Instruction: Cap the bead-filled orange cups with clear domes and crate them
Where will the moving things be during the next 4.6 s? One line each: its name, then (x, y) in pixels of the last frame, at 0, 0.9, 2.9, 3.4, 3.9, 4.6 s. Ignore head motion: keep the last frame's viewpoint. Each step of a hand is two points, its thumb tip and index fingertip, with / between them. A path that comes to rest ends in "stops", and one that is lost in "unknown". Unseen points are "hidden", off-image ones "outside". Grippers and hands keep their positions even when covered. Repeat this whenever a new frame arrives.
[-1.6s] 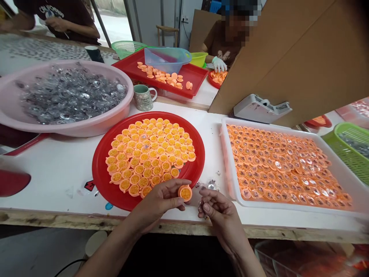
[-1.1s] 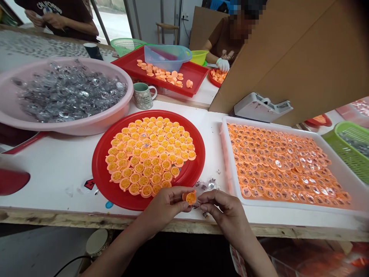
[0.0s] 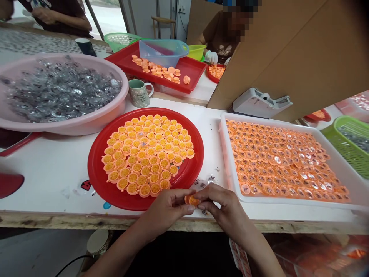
orange bead-filled cup: (192, 200) (197, 196) (253, 162) hidden hidden hidden
clear plastic dome: (196, 200) (198, 194) (255, 162) hidden hidden hidden
right hand: (200, 201)/(193, 200) (204, 203)/(201, 204) (262, 162)/(257, 161) unknown

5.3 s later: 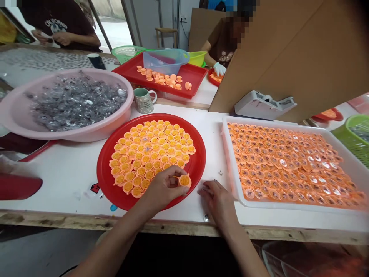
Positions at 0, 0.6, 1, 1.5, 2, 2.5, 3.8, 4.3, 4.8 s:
orange bead-filled cup: (184, 181) (179, 192) (177, 191) (178, 195) (189, 195) (194, 197) hidden hidden hidden
clear plastic dome: hidden (192, 198) (193, 201) (196, 211) (190, 201) (193, 194) hidden hidden hidden
left hand: (189, 187)/(188, 179) (186, 198)/(184, 188) (184, 197)/(181, 188) (185, 202)/(185, 193) (191, 198)/(195, 192) (194, 204)/(196, 194) unknown
right hand: (204, 189)/(201, 185) (210, 194)/(202, 188) (198, 204)/(192, 200) (201, 211)/(203, 211) (195, 199)/(197, 199) (199, 204)/(201, 205) unknown

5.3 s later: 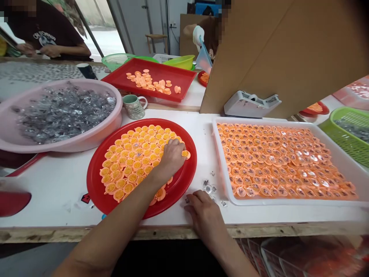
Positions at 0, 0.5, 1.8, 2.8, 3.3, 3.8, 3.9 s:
orange bead-filled cup: (186, 154) (175, 189) (176, 203) (183, 214) (188, 206) (192, 209) (193, 211)
clear plastic dome: (187, 201) (190, 209) (186, 210) (181, 213) (185, 204) (189, 206) (190, 208)
left hand: (184, 155)/(185, 154) (177, 196)/(174, 189) (176, 209)/(178, 199) (187, 199)/(185, 217) (190, 213)/(194, 219) (190, 215)/(198, 209) (190, 214)/(198, 211)
right hand: (192, 204)/(185, 202) (192, 210)/(194, 206) (189, 212)/(190, 207) (187, 213)/(185, 215) (195, 210)/(184, 209) (198, 214)/(193, 200) (198, 215)/(195, 204)

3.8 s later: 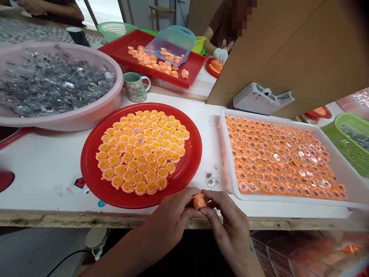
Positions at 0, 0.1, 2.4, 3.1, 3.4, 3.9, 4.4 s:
orange bead-filled cup: (180, 152) (180, 152) (180, 152) (188, 159) (179, 165) (164, 178) (164, 179)
left hand: (199, 207)/(208, 202) (199, 207)/(208, 203) (184, 152)/(182, 151) (190, 159)/(188, 157) (184, 170)/(180, 164) (176, 182)/(175, 171) (177, 187)/(176, 170)

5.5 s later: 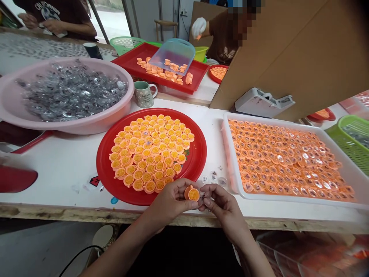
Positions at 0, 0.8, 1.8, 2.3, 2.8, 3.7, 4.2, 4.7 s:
orange bead-filled cup: (193, 195) (194, 196) (198, 197) (198, 197) (196, 190) (202, 191) (200, 191) hidden
clear plastic dome: (202, 195) (197, 196) (199, 196) (199, 196) (196, 188) (202, 189) (200, 189) hidden
left hand: (204, 204)/(203, 190) (203, 206)/(209, 196) (203, 205)/(208, 199) (201, 204)/(204, 196) (199, 196)/(198, 185) (201, 199)/(203, 187) (202, 194)/(202, 189) (188, 173)/(188, 174)
right hand: (204, 197)/(202, 191) (198, 197)/(201, 197) (205, 199)/(206, 201) (206, 201)/(205, 203) (202, 197)/(200, 190) (208, 198)/(206, 189) (207, 197)/(202, 193) (247, 159)/(249, 163)

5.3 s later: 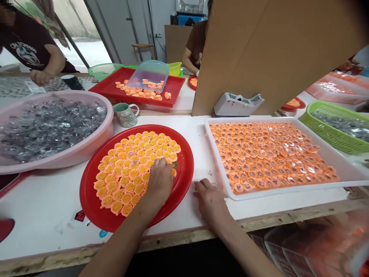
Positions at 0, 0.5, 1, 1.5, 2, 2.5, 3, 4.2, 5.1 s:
orange bead-filled cup: hidden (178, 187) (185, 209) (188, 211) (190, 209) (190, 213) (190, 192) hidden hidden
clear plastic dome: hidden (201, 197) (190, 208) (190, 210) (191, 208) (191, 211) (190, 191) hidden hidden
left hand: (169, 173)/(173, 177) (180, 190)/(182, 185) (187, 217)/(193, 210) (189, 218)/(193, 203) (190, 217)/(195, 199) (190, 217)/(197, 208) (191, 197)/(193, 190) (179, 247)/(185, 245) (192, 229)/(195, 239)
right hand: (201, 192)/(193, 192) (200, 193)/(200, 194) (194, 209)/(192, 212) (194, 208)/(190, 212) (197, 212)/(196, 214) (198, 213)/(197, 214) (193, 196)/(192, 192) (197, 219)/(192, 224) (214, 217)/(211, 222)

